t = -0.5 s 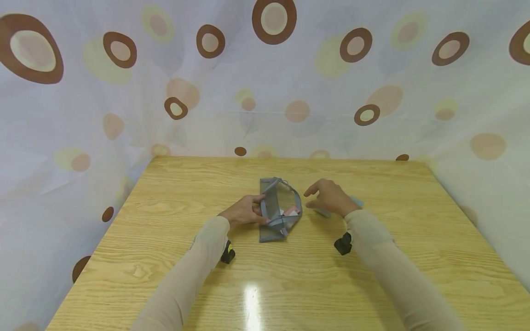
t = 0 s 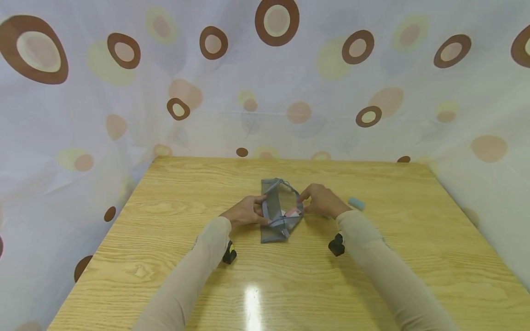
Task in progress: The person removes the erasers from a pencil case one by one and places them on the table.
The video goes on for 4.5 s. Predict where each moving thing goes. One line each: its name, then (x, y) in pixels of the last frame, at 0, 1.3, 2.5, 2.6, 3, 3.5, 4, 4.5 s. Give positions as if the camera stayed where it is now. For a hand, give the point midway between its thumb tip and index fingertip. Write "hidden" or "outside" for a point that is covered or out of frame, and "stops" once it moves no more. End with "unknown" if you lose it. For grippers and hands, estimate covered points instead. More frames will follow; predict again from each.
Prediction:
pink eraser: (291, 212) (292, 212) (292, 212) (292, 213) (291, 212) (294, 210) (298, 204) (308, 201)
right hand: (305, 205) (302, 209) (300, 209) (300, 209) (301, 209) (303, 207) (309, 201) (318, 197)

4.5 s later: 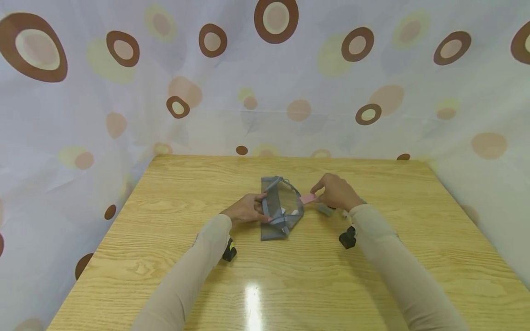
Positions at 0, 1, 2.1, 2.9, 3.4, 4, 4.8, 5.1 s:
pink eraser: (308, 199) (340, 201) (360, 212) (363, 219) stops
right hand: (318, 195) (348, 199) (367, 211) (368, 218) (369, 219) (369, 220) (350, 197) (337, 196)

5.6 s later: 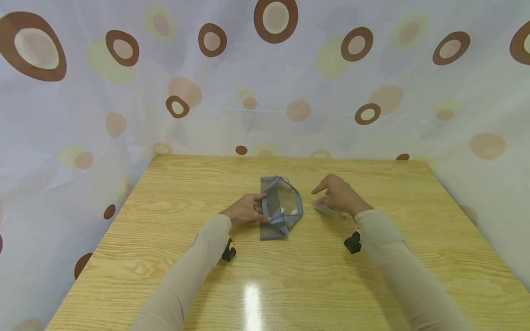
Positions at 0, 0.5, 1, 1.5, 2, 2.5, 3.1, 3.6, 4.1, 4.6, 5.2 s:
white eraser: (294, 212) (294, 212) (294, 212) (295, 213) (294, 212) (295, 212) (297, 209) (306, 201) (319, 206) (330, 220) (332, 225)
right hand: (318, 197) (307, 203) (302, 209) (304, 211) (303, 211) (304, 210) (305, 204) (315, 195) (329, 200) (339, 212) (341, 219)

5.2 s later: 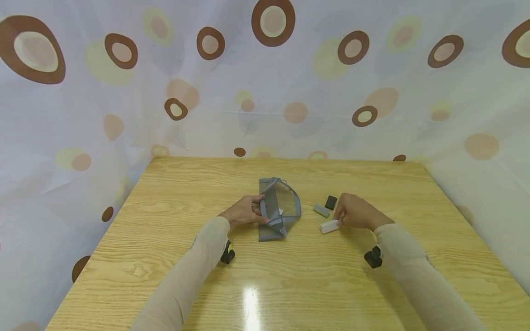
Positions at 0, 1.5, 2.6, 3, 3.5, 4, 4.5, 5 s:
right hand: (339, 220) (327, 207) (295, 211) stops

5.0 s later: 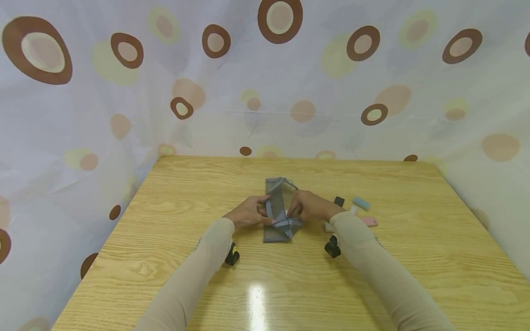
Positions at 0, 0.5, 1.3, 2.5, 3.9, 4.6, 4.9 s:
gray-blue eraser: hidden hidden (300, 210) (333, 218) (345, 240) stops
right hand: (300, 215) (302, 213) (309, 203) (343, 215) (354, 237) stops

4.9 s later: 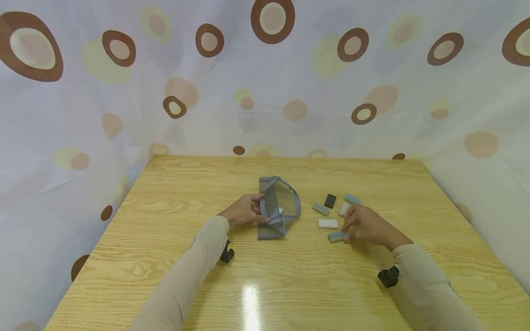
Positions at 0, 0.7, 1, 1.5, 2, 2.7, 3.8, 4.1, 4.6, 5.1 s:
white eraser: (281, 211) (281, 211) (281, 211) (281, 211) (281, 211) (281, 212) (284, 212) (287, 211) (298, 204) (327, 200)
right hand: (344, 235) (334, 214) (318, 205) (299, 203) (287, 207) (286, 209) (292, 209) (295, 207) (307, 199) (337, 197)

